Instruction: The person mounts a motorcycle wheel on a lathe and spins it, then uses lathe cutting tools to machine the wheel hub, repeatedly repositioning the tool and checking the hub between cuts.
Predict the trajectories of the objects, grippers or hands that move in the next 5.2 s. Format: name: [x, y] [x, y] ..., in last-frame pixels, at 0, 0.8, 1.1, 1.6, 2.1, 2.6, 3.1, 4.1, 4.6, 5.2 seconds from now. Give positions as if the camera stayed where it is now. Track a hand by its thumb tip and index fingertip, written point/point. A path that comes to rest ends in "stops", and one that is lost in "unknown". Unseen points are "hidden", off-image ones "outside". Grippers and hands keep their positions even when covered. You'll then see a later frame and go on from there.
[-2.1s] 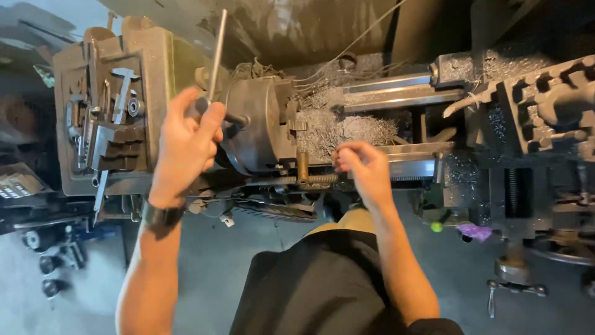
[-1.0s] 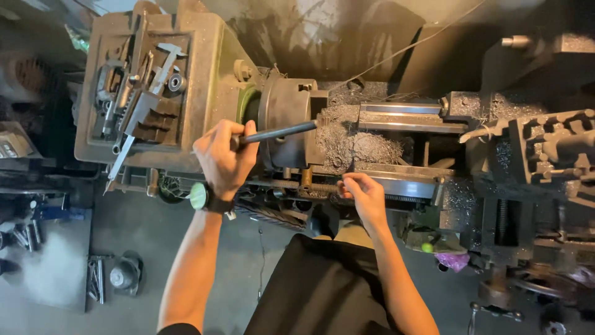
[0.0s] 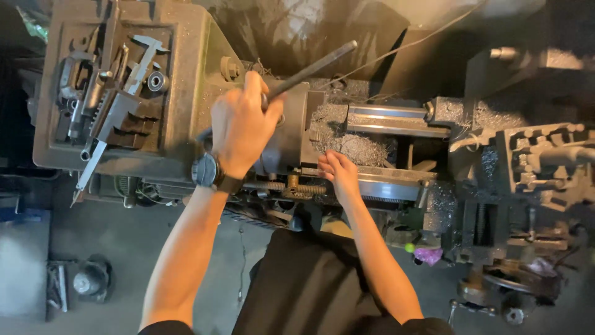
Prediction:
T-handle chuck key: [268, 99] [276, 95] [278, 100] [270, 106] [263, 112] [295, 104] [278, 92] [268, 120] [290, 102] [255, 113]
left hand: [282, 103]/[262, 93] [333, 143]/[325, 108] [353, 153]/[320, 113] [355, 134]/[345, 88] [262, 93]/[224, 48] [340, 166]/[313, 108] [367, 135]/[348, 84] [254, 124]/[211, 81] [342, 168]/[329, 118] [255, 79]/[228, 41]
right hand: [330, 154]/[324, 153] [311, 128]/[298, 134] [318, 126]/[300, 132] [314, 131]/[298, 138] [317, 131]/[301, 141] [317, 130]/[296, 139] [318, 131]/[298, 139] [315, 130]/[303, 142] [314, 130]/[300, 149] [313, 124]/[301, 134]

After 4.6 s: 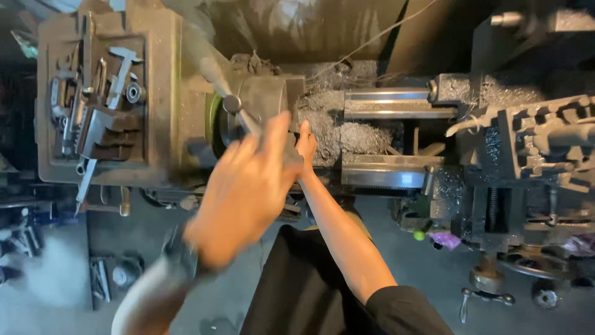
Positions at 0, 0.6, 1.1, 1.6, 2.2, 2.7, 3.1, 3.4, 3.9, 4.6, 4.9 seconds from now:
T-handle chuck key: [232, 104] [197, 119] [237, 97] [220, 94] [205, 114] [206, 119] [232, 122] [217, 107] [220, 106] [212, 107] [215, 108]
left hand: [297, 168]/[278, 116] [190, 84]/[155, 48] [269, 164]/[214, 111] [282, 131]/[239, 73] [187, 59]/[142, 34] [241, 144]/[182, 95] [253, 150]/[184, 102] [216, 48]/[182, 4] [221, 107]/[154, 59] [239, 80]/[182, 33] [308, 72]/[273, 11]
right hand: [302, 121]/[292, 141] [303, 115]/[293, 125] [300, 113]/[288, 114] [305, 115]/[293, 119] [298, 118]/[292, 116] [293, 121]/[291, 119] [310, 116]/[298, 116] [296, 117]/[300, 112] [311, 111]/[299, 118] [309, 115]/[300, 123] [307, 114]/[295, 116]

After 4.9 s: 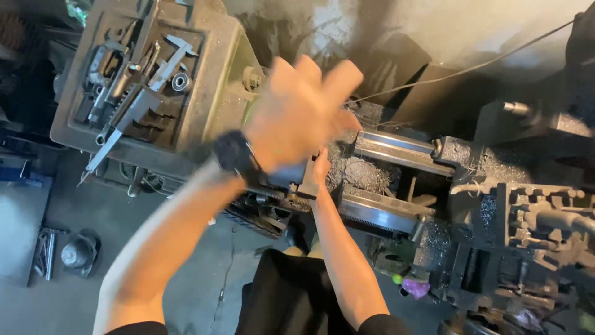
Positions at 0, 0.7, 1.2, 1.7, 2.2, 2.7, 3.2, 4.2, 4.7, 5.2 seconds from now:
T-handle chuck key: [268, 132] [273, 135] [289, 119] [282, 114] [271, 122] [261, 129] [266, 138] [287, 125] [274, 129] [263, 133]
left hand: [359, 124]/[347, 69] [272, 139]/[223, 87] [342, 188]/[302, 117] [342, 171]/[309, 104] [347, 99]/[326, 62] [283, 81]/[258, 52] [266, 142]/[219, 90] [363, 207]/[343, 133] [345, 114]/[323, 74] [277, 87]/[255, 58]
right hand: [322, 145]/[309, 144] [320, 142]/[305, 145] [316, 138]/[307, 145] [317, 144]/[306, 144] [317, 144]/[307, 145] [320, 144]/[309, 151] [320, 145]/[311, 144] [364, 182]/[335, 129] [320, 145]/[309, 150] [321, 143]/[309, 142]

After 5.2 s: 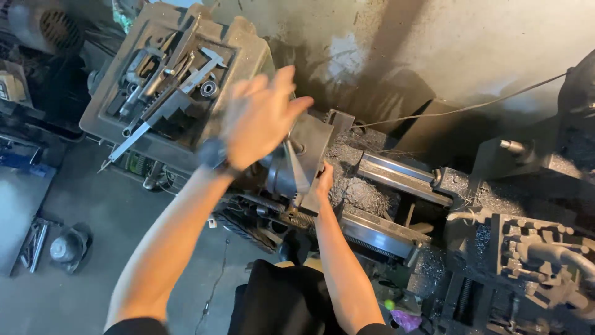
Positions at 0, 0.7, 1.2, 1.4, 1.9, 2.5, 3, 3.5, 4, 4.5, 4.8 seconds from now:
T-handle chuck key: [287, 140] [300, 121] [284, 138] [279, 144] [295, 136] [284, 138] [275, 139] [271, 148] [301, 144] [296, 129] [288, 147]
left hand: [307, 101]/[289, 74] [357, 150]/[345, 108] [354, 137]/[339, 98] [291, 138]/[265, 92] [315, 174]/[284, 121] [347, 114]/[338, 90] [319, 115]/[313, 79] [300, 149]/[277, 106] [327, 210]/[308, 146] [376, 179]/[364, 117] [312, 188]/[284, 131]
right hand: [328, 162]/[317, 160] [321, 164]/[321, 156] [326, 162]/[314, 164] [326, 163]/[316, 163] [325, 163]/[313, 166] [326, 163]/[314, 162] [324, 161]/[312, 160] [325, 163]/[315, 159] [326, 162]/[316, 156] [365, 178]/[355, 128] [326, 160]/[316, 158]

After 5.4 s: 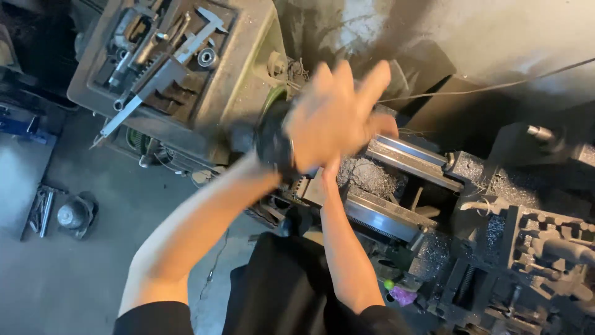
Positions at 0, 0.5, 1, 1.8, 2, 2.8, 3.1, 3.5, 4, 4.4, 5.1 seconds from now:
T-handle chuck key: hidden hidden [279, 111] hidden hidden [289, 109] [283, 127] [288, 125] [299, 116] [286, 112] [286, 112]
stepped steel chuck jaw: hidden [353, 171] [346, 225] hidden hidden hidden hidden hidden hidden hidden hidden
stepped steel chuck jaw: [311, 191] [311, 191] [311, 191] [311, 191] [311, 191] [311, 191] [307, 196] [307, 194] [298, 236] [341, 262] hidden
left hand: [383, 155]/[361, 85] [350, 94]/[341, 54] [302, 258]/[305, 250] [311, 273]/[311, 265] [311, 271]/[312, 264] [296, 224]/[296, 172] [304, 120]/[275, 66] [322, 141]/[295, 80] [278, 203]/[266, 150] [328, 279]/[338, 266] [323, 262]/[327, 251]
right hand: [338, 144]/[320, 140] [356, 161]/[358, 164] [336, 221]/[349, 218] [352, 225]/[357, 226] [351, 228]/[359, 230] [333, 215]/[342, 202] [317, 207]/[315, 188] [316, 206]/[308, 186] [289, 236]/[297, 223] [335, 260]/[345, 250] [353, 219]/[361, 222]

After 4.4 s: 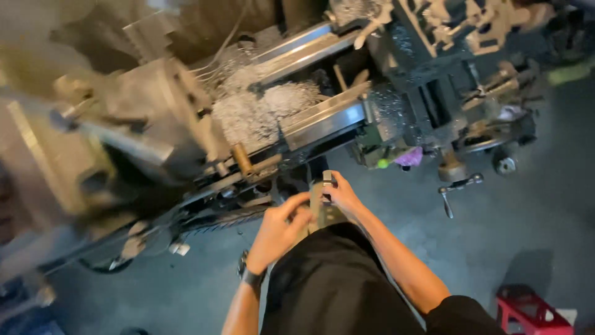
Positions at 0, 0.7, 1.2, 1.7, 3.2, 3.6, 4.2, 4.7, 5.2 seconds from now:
T-handle chuck key: [74, 119] [74, 119] [74, 119] [88, 113] [93, 121] [73, 98] stops
stepped steel chuck jaw: [149, 37] [149, 37] [149, 37] [149, 37] outside [225, 70] hidden hidden hidden
left hand: [309, 213]/[309, 194] [309, 200]/[306, 189] [206, 268]/[224, 225] [47, 123]/[28, 90] [59, 43]/outside [246, 220]/[229, 197] [304, 202]/[304, 192] [272, 208]/[272, 195] outside
right hand: [322, 188]/[324, 173] [319, 143]/[327, 139] [270, 168]/[264, 165] [224, 84]/[219, 82] outside [240, 88]/[237, 57] [321, 145]/[328, 141] [288, 192]/[291, 185] [207, 275]/[191, 259]

